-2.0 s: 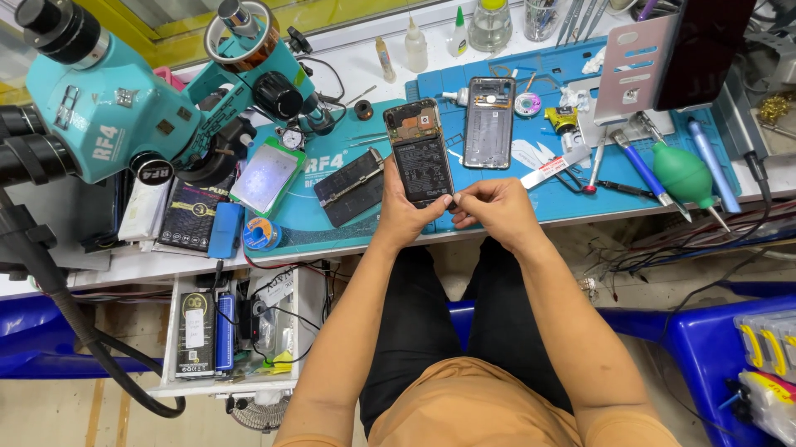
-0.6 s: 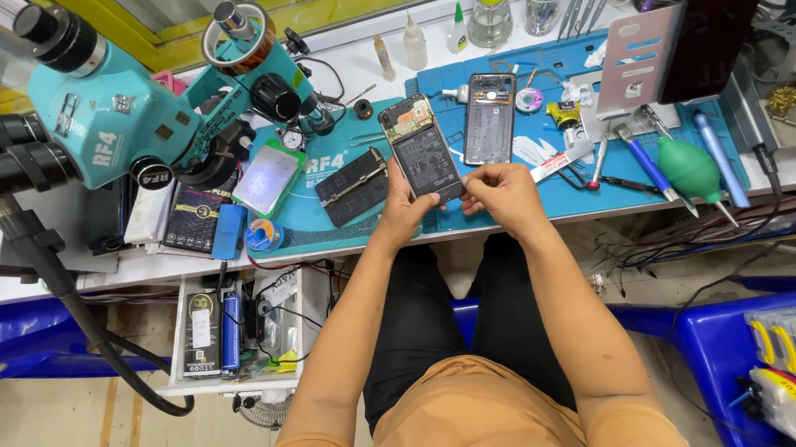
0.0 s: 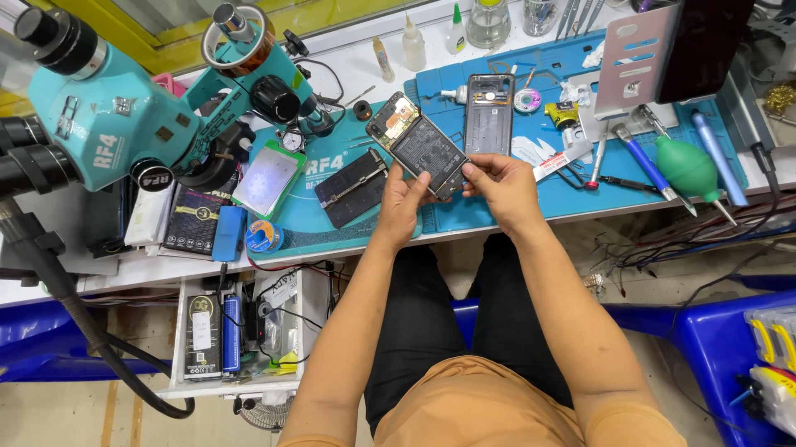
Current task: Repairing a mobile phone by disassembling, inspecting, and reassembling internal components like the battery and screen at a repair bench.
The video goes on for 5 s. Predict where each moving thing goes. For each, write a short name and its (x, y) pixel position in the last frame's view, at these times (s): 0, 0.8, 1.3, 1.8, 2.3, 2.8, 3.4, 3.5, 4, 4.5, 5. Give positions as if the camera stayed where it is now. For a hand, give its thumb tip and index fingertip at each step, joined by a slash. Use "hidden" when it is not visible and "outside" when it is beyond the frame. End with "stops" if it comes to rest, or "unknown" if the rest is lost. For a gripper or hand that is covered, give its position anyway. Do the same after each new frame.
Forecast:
opened phone body with exposed battery: (420, 147) (405, 148) (455, 208) (474, 192) (472, 190) (465, 187) (481, 195) (482, 195) (477, 194) (487, 185) (486, 191)
left hand: (426, 172)/(417, 145) (429, 173)/(418, 154) (433, 205)/(434, 151) (460, 169)/(451, 154) (468, 171)/(456, 160) (472, 170)/(459, 161) (487, 175)/(473, 162) (485, 175)/(473, 161) (485, 173)/(473, 159) (480, 174)/(475, 152) (479, 179)/(475, 156)
right hand: (466, 165)/(466, 159) (447, 178)/(454, 158) (481, 183)/(479, 153) (482, 173)/(479, 160) (480, 174)/(478, 159) (481, 171)/(478, 157) (502, 174)/(495, 166) (505, 174)/(498, 167) (502, 174)/(499, 172) (510, 147)/(511, 141) (501, 154)/(503, 143)

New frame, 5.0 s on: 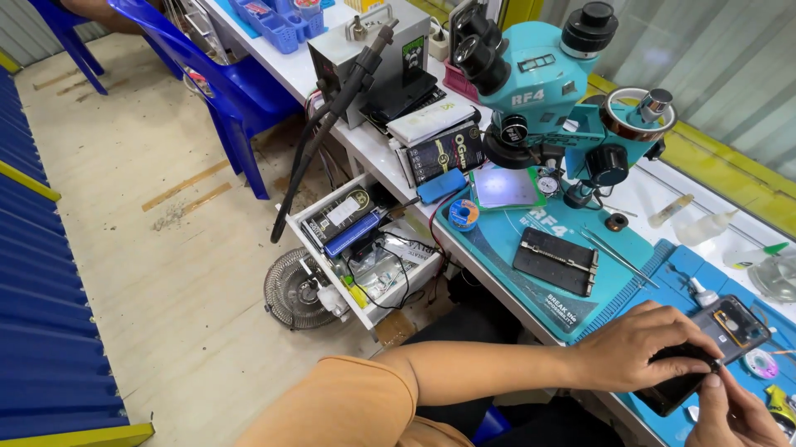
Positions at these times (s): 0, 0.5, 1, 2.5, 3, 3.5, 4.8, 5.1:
opened phone body with exposed battery: (675, 377) (683, 376) (689, 369) (675, 405) (690, 385) (694, 388) (662, 245) (639, 268)
left hand: (699, 369)/(719, 353) (704, 377)/(708, 350) (698, 377)/(689, 358) (707, 399)/(708, 383) (706, 379)/(714, 364) (705, 381)/(719, 368) (641, 293)/(641, 257) (629, 318)/(628, 276)
right hand: (714, 369)/(726, 364) (710, 367)/(718, 366) (695, 367)/(706, 365) (720, 403)/(726, 404) (724, 385)/(724, 388) (732, 386)/(728, 397) outside outside

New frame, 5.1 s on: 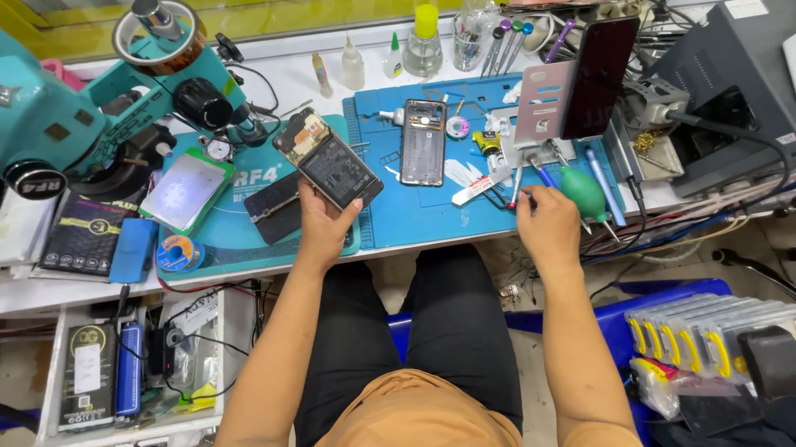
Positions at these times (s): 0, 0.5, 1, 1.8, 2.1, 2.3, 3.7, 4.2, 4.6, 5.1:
opened phone body with exposed battery: (327, 160) (322, 161) (325, 166) (336, 169) (338, 173) (345, 171) (356, 176) stops
silver screwdriver with red cap: (517, 181) (506, 188) (461, 219) (406, 232) (408, 235) (425, 220) (414, 207) stops
left hand: (362, 200)/(329, 173) (356, 200)/(316, 170) (363, 202)/(323, 174) (355, 200)/(287, 156) (357, 199)/(327, 157) (366, 204)/(364, 184) (368, 203)/(370, 203) (365, 201)/(372, 184) stops
right hand: (524, 194)/(523, 192) (511, 204)/(510, 198) (438, 254)/(449, 220) (407, 227)/(409, 218) (413, 225)/(416, 214) (435, 211)/(440, 204) (422, 196)/(429, 197) (411, 200)/(421, 193) (409, 206)/(417, 198) (392, 207)/(405, 185)

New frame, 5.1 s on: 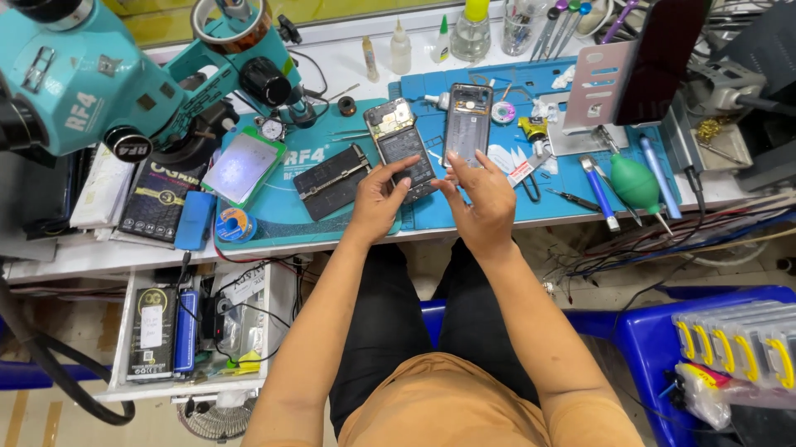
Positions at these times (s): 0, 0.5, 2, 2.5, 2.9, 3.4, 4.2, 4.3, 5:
opened phone body with exposed battery: (400, 150) (400, 149) (410, 178) stops
silver screwdriver with red cap: (454, 181) (453, 176) (456, 152) stops
left hand: (408, 180)/(415, 157) (405, 175)/(351, 119) (406, 181)/(391, 145) (410, 182)/(394, 146) (412, 182)/(398, 146) (412, 182)/(397, 145) (412, 183)/(399, 146) stops
right hand: (437, 179)/(451, 155) (442, 176)/(450, 152) (429, 148)/(424, 145) (418, 157)/(424, 147) (420, 155)/(424, 146) (415, 154)/(419, 143) (421, 161)/(425, 147) stops

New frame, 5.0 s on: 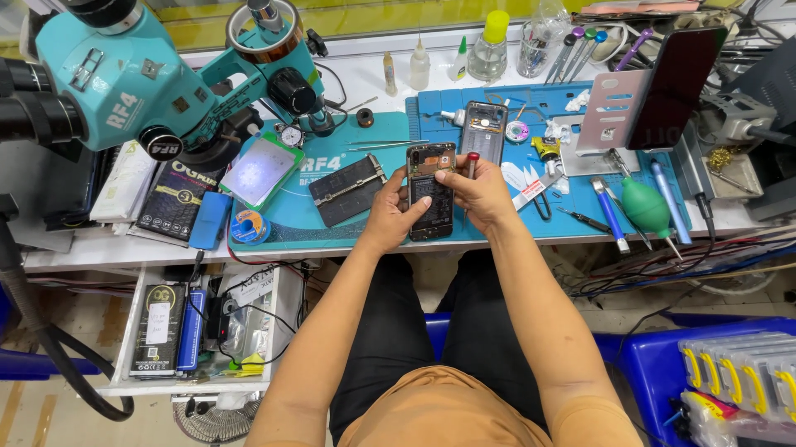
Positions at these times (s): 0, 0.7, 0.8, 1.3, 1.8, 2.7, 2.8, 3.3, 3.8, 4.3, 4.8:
opened phone body with exposed battery: (430, 191) (430, 191) (431, 191) (415, 183) (406, 180) (408, 182) (408, 183) (416, 188) (416, 193) stops
silver screwdriver with red cap: (473, 166) (475, 168) (476, 168) (580, 339) (667, 443) (505, 187) (505, 187) (451, 174) (465, 180) (447, 215) (477, 208)
small silver metal bracket: hidden hidden hidden (449, 171) (449, 171) (449, 171) (449, 171) (449, 171) (450, 182) (434, 188) (454, 185)
left hand: (430, 198)/(420, 160) (428, 198)/(419, 161) (429, 198)/(420, 161) (410, 187)/(396, 156) (402, 181)/(384, 153) (403, 182)/(388, 152) (404, 182)/(392, 155) (411, 185)/(405, 159) (411, 185)/(387, 141) (425, 189)/(428, 191) (423, 187)/(426, 190)
right hand: (433, 175)/(440, 163) (433, 172)/(438, 161) (432, 171)/(438, 160) (514, 288)/(515, 297) (603, 444)/outside (510, 194)/(507, 186) (507, 192)/(506, 185) (461, 182)/(459, 179) (453, 181)/(455, 180) (454, 195)/(443, 193) (458, 184)/(460, 175)

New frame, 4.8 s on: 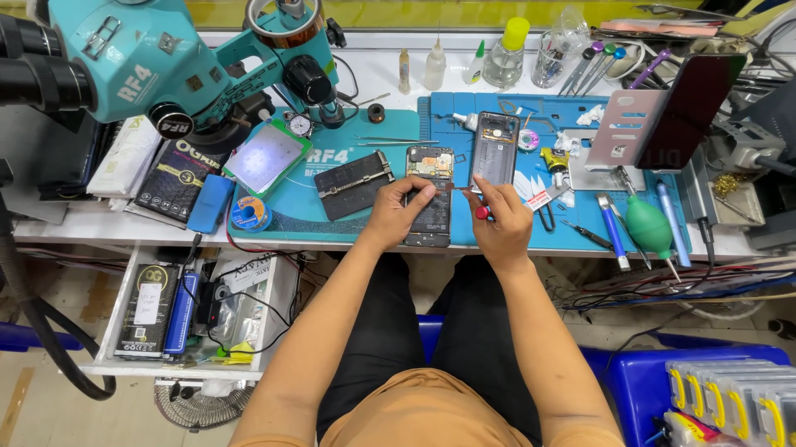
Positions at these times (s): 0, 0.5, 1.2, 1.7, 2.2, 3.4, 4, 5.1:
silver screwdriver with red cap: (485, 214) (497, 217) (497, 229) (560, 190) (530, 186) (484, 185) stops
small silver metal bracket: (465, 189) (467, 193) (467, 214) stops
left hand: (433, 188)/(435, 191) (437, 189)/(407, 133) (429, 187)/(408, 145) (432, 190)/(410, 145) (439, 192)/(425, 149) (429, 180)/(435, 178) (429, 183)/(435, 181) (442, 198)/(437, 186)
right hand: (468, 188)/(471, 179) (477, 195)/(479, 190) (481, 223)/(485, 214) (570, 174)/(544, 171) (541, 174)/(524, 182) (502, 177)/(483, 181) (497, 180)/(480, 184) (489, 180)/(481, 186)

